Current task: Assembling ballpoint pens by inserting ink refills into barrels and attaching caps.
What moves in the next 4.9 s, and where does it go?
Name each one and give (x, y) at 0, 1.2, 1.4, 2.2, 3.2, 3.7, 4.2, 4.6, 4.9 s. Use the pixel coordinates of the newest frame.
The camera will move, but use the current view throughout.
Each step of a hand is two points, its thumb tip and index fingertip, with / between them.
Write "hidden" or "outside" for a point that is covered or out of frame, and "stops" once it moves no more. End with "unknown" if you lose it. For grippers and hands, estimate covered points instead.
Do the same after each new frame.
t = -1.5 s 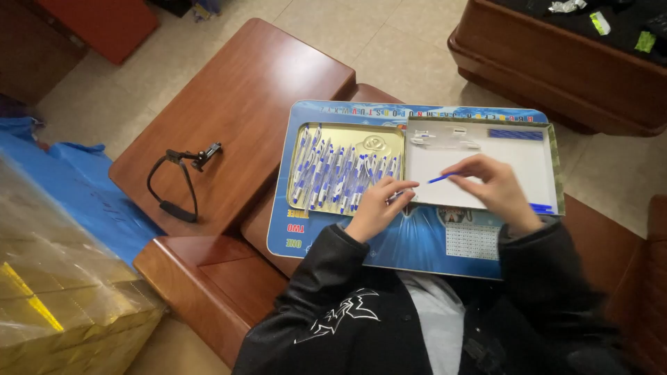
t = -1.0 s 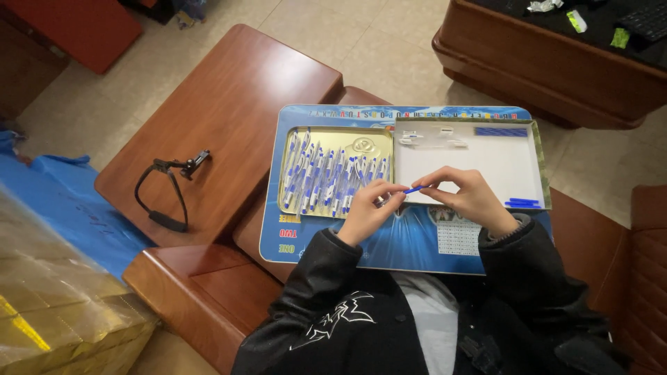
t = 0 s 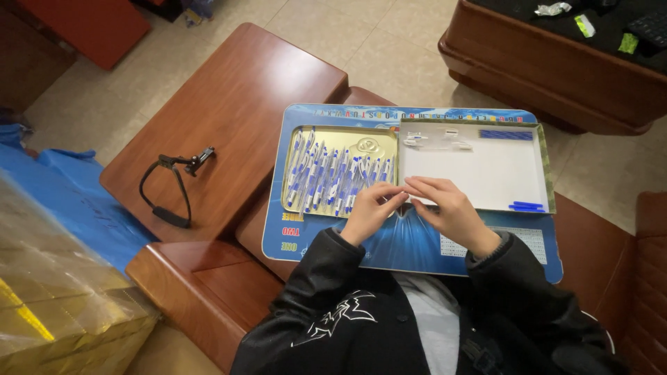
clear pen barrel: (388, 199) (305, 158) (312, 164) hidden hidden hidden hidden hidden hidden
clear pen barrel: (442, 146) (442, 146) (442, 146) (442, 146) (430, 147) (365, 174) (359, 163) (353, 169) (384, 180)
small metal spring: hidden hidden hidden hidden hidden hidden (452, 188) (441, 179) (429, 170)
left hand: (406, 195)/(408, 189) (310, 155)/(305, 142) (322, 163)/(318, 160) (333, 188)/(327, 164) (356, 182)/(355, 171) (367, 173)/(373, 170) (359, 165)/(361, 160) (349, 163)/(355, 165) (382, 194)/(386, 166)
right hand: (412, 201)/(406, 181) (440, 197)/(433, 168) (440, 198)/(433, 171) (479, 169)/(474, 163) (447, 157)/(442, 151) (480, 187)/(489, 186) (466, 185)/(471, 182) (446, 184)/(451, 180) (432, 177)/(429, 167)

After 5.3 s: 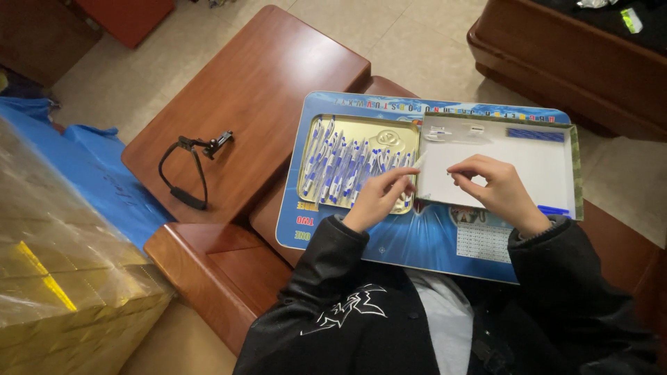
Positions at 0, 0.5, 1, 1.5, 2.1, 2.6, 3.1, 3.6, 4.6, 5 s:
clear pen barrel: (413, 170) (409, 183) (419, 182) (416, 181) (418, 182) (419, 186) (415, 182) stops
small metal spring: (449, 173) (440, 183) (441, 177) (437, 176) hidden hidden hidden hidden hidden hidden
blue ink refill: hidden hidden hidden hidden hidden hidden hidden hidden (530, 139) (511, 155)
left hand: (404, 179)/(418, 171) (413, 184)/(408, 179) stops
right hand: (454, 177)/(447, 170) (444, 189)/(438, 181) (444, 179)/(441, 175) (442, 177)/(441, 176) (443, 176)/(441, 176) (441, 175)/(439, 175) (483, 154)/(484, 144) (499, 161)/(515, 140) (509, 152)/(514, 141) (518, 154)/(518, 160)

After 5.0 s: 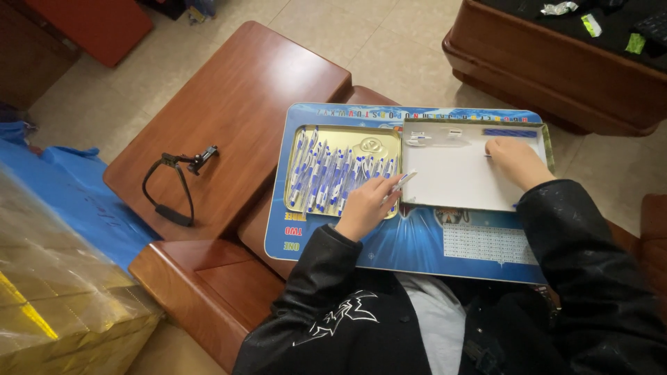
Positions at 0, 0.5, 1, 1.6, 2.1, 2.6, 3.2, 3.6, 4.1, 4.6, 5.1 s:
clear pen barrel: (399, 182) (394, 181) (394, 192) (397, 199) (389, 195) (392, 190) (394, 195) (396, 195) (397, 197) stops
blue ink refill: (489, 155) (473, 156) (422, 187) (420, 197) (423, 189) (399, 189) hidden hidden hidden hidden hidden
blue pen cap: hidden hidden hidden hidden hidden hidden hidden hidden (520, 183) (507, 172) (423, 193)
left hand: (399, 193)/(401, 177) (392, 191)/(406, 168) (399, 194)/(412, 182) (409, 198)/(411, 194) (402, 192)/(401, 188) (401, 192)/(403, 179) (405, 197)/(406, 185) (405, 197)/(407, 185) (408, 199)/(408, 185) (408, 200)/(410, 196) (414, 201)/(418, 194)
right hand: (495, 155)/(495, 160) (475, 160)/(477, 157) (430, 193)/(429, 189) (420, 200)/(420, 196) (433, 192)/(431, 191) (464, 159)/(459, 153) (520, 210)/(522, 213) (517, 209)/(520, 212) (515, 191)/(516, 189) (502, 176)/(501, 174) (434, 195)/(432, 185)

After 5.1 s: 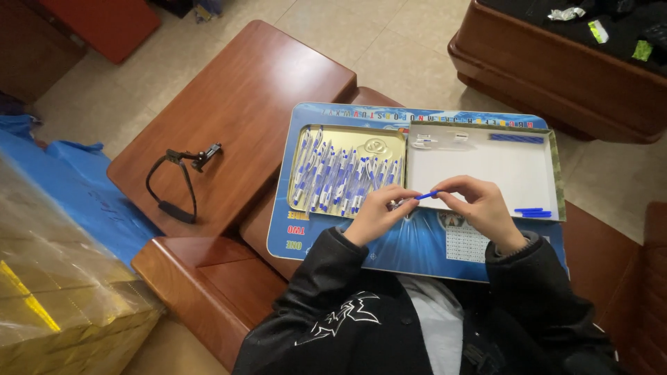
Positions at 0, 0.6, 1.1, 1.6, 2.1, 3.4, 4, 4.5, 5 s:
clear pen barrel: (398, 202) (403, 204) (400, 196) (300, 161) (314, 171) hidden hidden hidden hidden
blue pen cap: (426, 195) (421, 201) (412, 187) hidden hidden hidden hidden hidden hidden
clear pen barrel: (441, 145) (441, 145) (441, 145) (441, 145) (441, 145) (440, 147) (431, 161) (429, 188) (447, 153)
left hand: (417, 203)/(421, 195) (420, 207)/(423, 199) (412, 201)/(413, 187) (307, 153)/(305, 147) (319, 187)/(317, 180) (357, 190)/(357, 181) (381, 191)/(382, 185) (389, 196)/(391, 191) (389, 187)/(393, 179)
right hand: (437, 197)/(435, 187) (426, 207)/(422, 201) (423, 217)/(422, 171) (433, 213)/(421, 186) (440, 204)/(428, 188) (449, 159)/(454, 150) (439, 164)/(438, 159) (431, 191)/(433, 184) (440, 166)/(442, 147)

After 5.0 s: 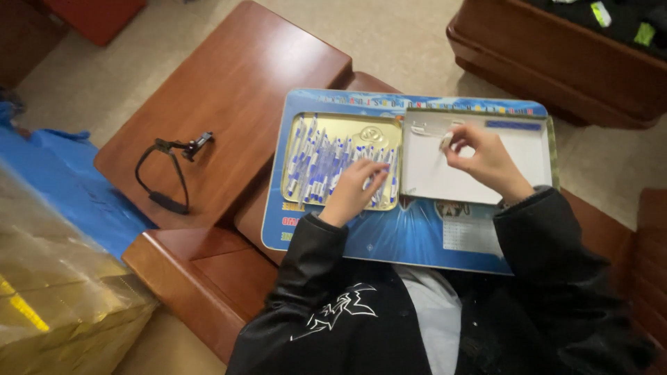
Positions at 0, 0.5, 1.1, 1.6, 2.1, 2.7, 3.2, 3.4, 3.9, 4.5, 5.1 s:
clear pen barrel: (447, 142) (392, 157) (378, 160) (379, 165) (387, 176) (395, 183) (379, 174) (384, 179) (394, 181) (391, 178) (386, 178)
small metal spring: hidden hidden hidden (416, 176) (413, 175) (445, 145) (441, 166) (436, 166) (409, 175) (412, 170) (414, 161)
left hand: (387, 176)/(391, 168) (385, 172)/(390, 164) (375, 169)/(378, 158) (380, 172)/(381, 162) (394, 184)/(393, 170) (402, 188)/(396, 184) (389, 175)/(383, 174) (393, 181)/(390, 178) (407, 191)/(399, 176) (397, 180)/(397, 175) (394, 182)/(395, 171)
right hand: (439, 154)/(441, 135) (424, 167)/(420, 160) (410, 194)/(417, 192) (419, 182)/(418, 176) (417, 180)/(410, 171) (410, 187)/(402, 176) (444, 171)/(439, 163) (436, 169)/(435, 166) (414, 178)/(409, 172) (414, 172)/(412, 167) (416, 160)/(416, 158)

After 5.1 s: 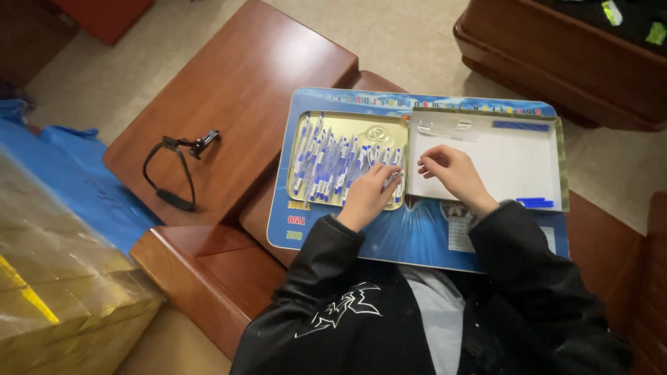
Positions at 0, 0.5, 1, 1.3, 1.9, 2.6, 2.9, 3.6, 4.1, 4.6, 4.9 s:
clear pen barrel: (392, 177) (398, 178) (400, 178) (397, 176) (396, 180) (400, 182) (398, 181) (403, 189) (395, 181) (402, 184) (401, 186)
small metal spring: (420, 160) (413, 172) (412, 173) hidden hidden hidden hidden hidden hidden hidden hidden
blue ink refill: hidden hidden hidden hidden (501, 125) (513, 133) (461, 163) (424, 189) (427, 179) (412, 180) hidden
left hand: (399, 181)/(401, 171) (405, 184)/(407, 172) (406, 185)/(408, 172) (403, 182)/(406, 169) (404, 185)/(407, 172) (410, 186)/(407, 177) (408, 185)/(408, 176) (417, 192)/(419, 185) (408, 181)/(407, 179) (415, 186)/(417, 178) (414, 185)/(416, 177)
right hand: (422, 159)/(422, 157) (414, 172)/(413, 165) (410, 172)/(409, 169) (419, 171)/(420, 159) (512, 134)/(509, 135) (501, 129)/(504, 122) (463, 159)/(471, 125) (421, 195)/(418, 188) (444, 181)/(437, 173) (446, 189)/(444, 169) (513, 198)/(519, 193)

